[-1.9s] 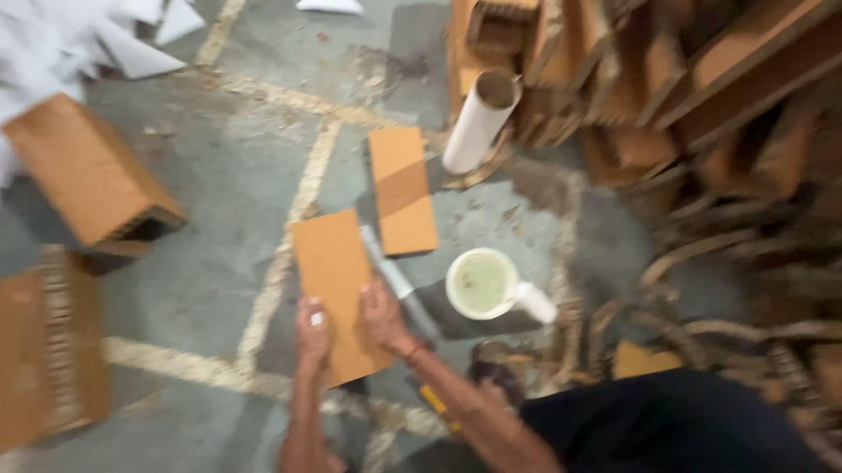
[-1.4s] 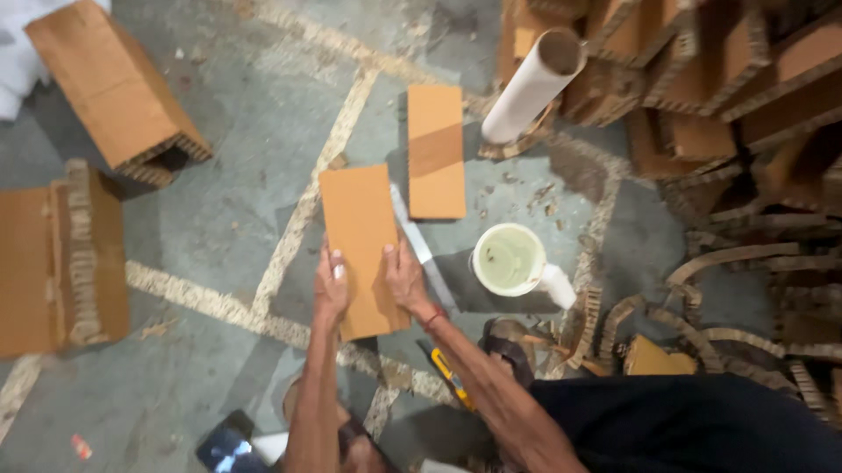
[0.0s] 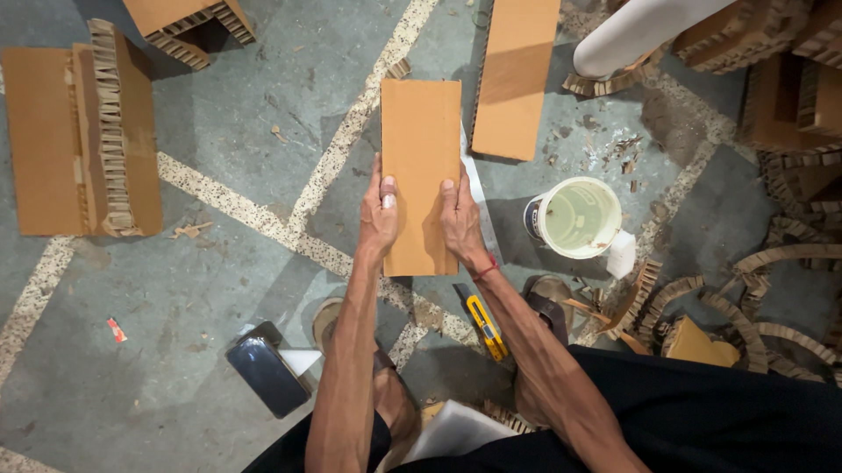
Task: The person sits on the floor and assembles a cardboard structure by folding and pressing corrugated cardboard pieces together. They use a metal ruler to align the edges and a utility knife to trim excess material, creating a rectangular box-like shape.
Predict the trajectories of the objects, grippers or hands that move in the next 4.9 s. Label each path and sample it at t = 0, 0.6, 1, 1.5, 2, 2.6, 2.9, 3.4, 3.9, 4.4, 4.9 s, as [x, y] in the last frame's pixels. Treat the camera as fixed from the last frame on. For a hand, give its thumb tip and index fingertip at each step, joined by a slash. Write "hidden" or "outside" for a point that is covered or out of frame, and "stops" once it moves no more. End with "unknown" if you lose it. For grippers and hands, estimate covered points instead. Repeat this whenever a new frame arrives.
right hand: [449, 182]/[458, 157] [450, 183]/[457, 159] [447, 180]/[464, 154] [447, 184]/[476, 153] [447, 186]/[477, 157] [409, 196]/[403, 164] [400, 188]/[390, 156] [398, 165]/[383, 120] [413, 123]/[385, 80] [414, 144]/[390, 103] [411, 151]/[393, 111]

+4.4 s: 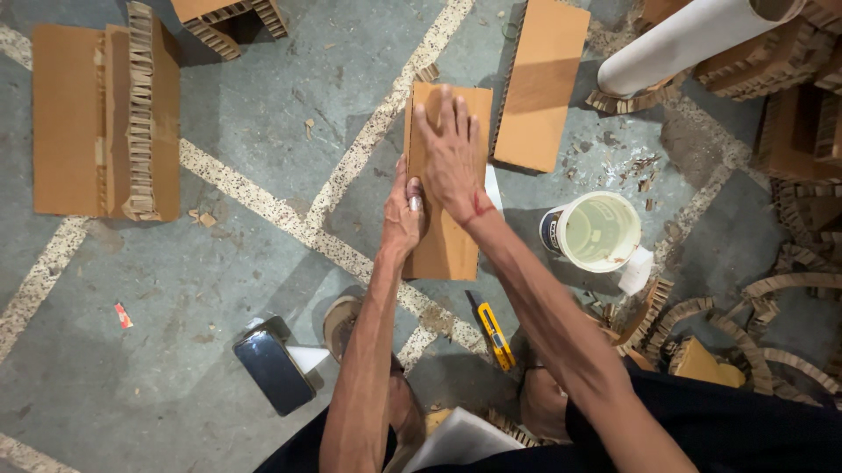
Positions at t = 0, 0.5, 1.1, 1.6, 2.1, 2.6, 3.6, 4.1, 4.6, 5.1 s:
left hand: [412, 179]/[400, 155] [412, 180]/[399, 155] [411, 180]/[400, 156] [412, 176]/[401, 152] [409, 177]/[398, 153] [410, 179]/[398, 156] [408, 183]/[398, 155] [406, 187]/[397, 162] [402, 243]/[394, 219] [400, 276]/[390, 249]
right hand: [442, 149]/[421, 106] [438, 156]/[424, 115] [423, 180]/[411, 145] [448, 118]/[415, 79] [432, 189]/[415, 157] [443, 143]/[413, 108] [442, 187]/[410, 156] [443, 196]/[409, 165] [440, 200]/[408, 173] [444, 203]/[409, 176]

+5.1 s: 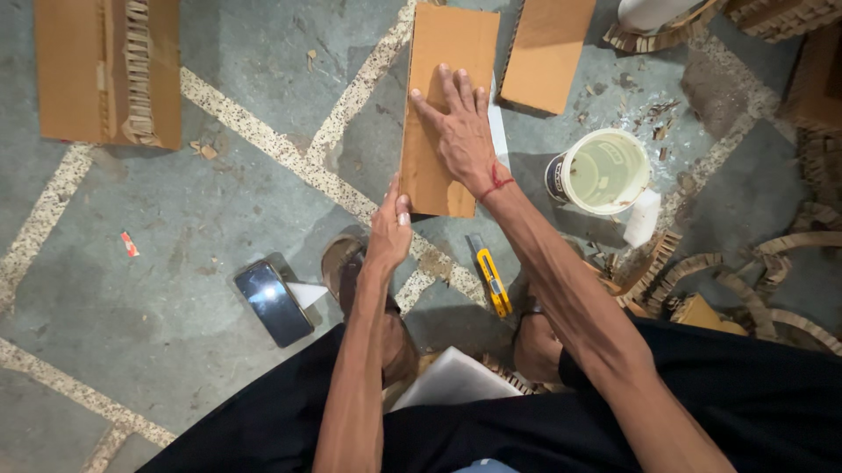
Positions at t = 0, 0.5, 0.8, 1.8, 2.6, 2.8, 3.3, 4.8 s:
left hand: [402, 199]/[393, 173] [408, 178]/[394, 157] [414, 142]/[398, 122] [409, 109]/[399, 85] [412, 95]/[399, 51] [421, 91]/[407, 39] [419, 102]/[407, 41] [421, 107]/[403, 53]
right hand: [449, 124]/[413, 93] [445, 120]/[412, 86] [440, 122]/[415, 84] [442, 118]/[413, 79] [477, 96]/[487, 75] [484, 82]/[497, 62] [490, 10]/[492, 13] [472, 156]/[466, 160]

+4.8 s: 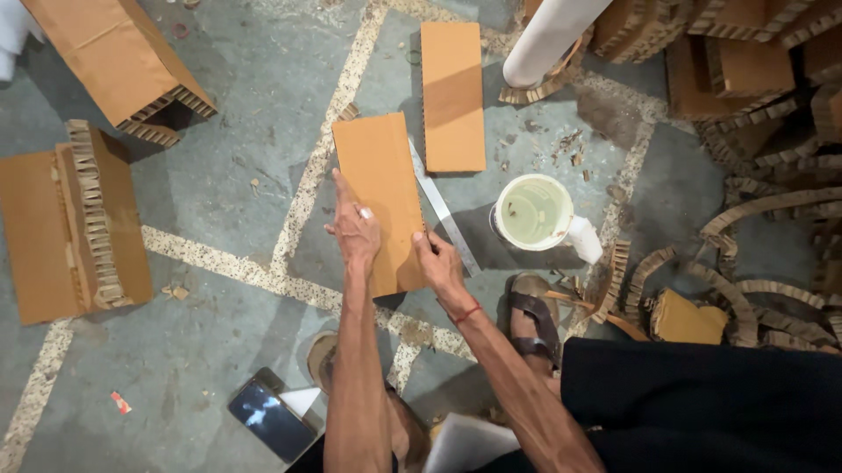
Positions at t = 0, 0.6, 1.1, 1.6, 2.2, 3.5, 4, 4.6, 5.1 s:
left hand: [361, 208]/[332, 170] [358, 206]/[326, 174] [371, 243]/[351, 220] stops
right hand: [418, 235]/[417, 238] [421, 284]/[423, 256] [412, 274]/[424, 244] [411, 273]/[417, 246] [414, 271]/[417, 249] [412, 259]/[417, 251] [414, 268]/[413, 252] [430, 271]/[415, 255] [427, 277]/[419, 247]

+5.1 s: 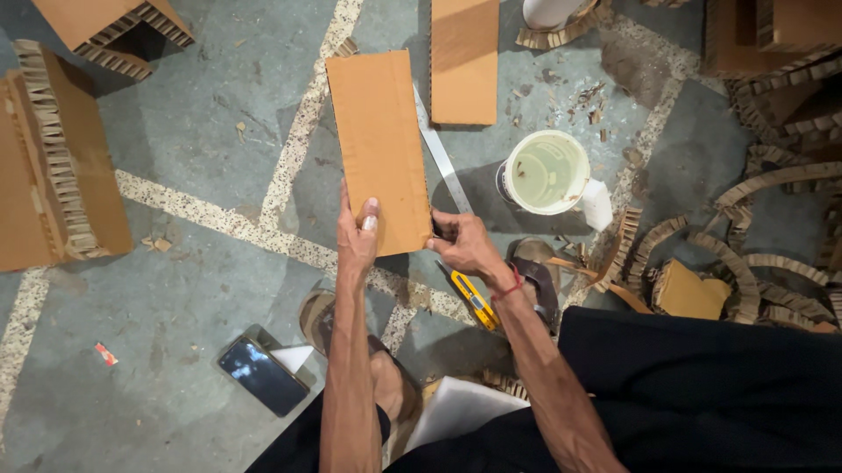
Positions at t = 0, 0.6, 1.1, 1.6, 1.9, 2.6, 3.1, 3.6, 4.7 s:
left hand: [372, 200]/[349, 175] [372, 203]/[350, 179] [375, 201]/[347, 177] [372, 199]/[348, 177] [372, 200]/[347, 175] [374, 201]/[348, 176] [364, 137]/[322, 115] [353, 108]/[325, 84] [342, 96]/[320, 76]
right hand: [430, 244]/[423, 211] [429, 230]/[422, 219] [425, 210]/[422, 198] [416, 182]/[433, 204] [425, 168]/[434, 199] [427, 152]/[431, 177] [406, 126]/[423, 99] [406, 111]/[416, 82] [402, 80]/[407, 57]

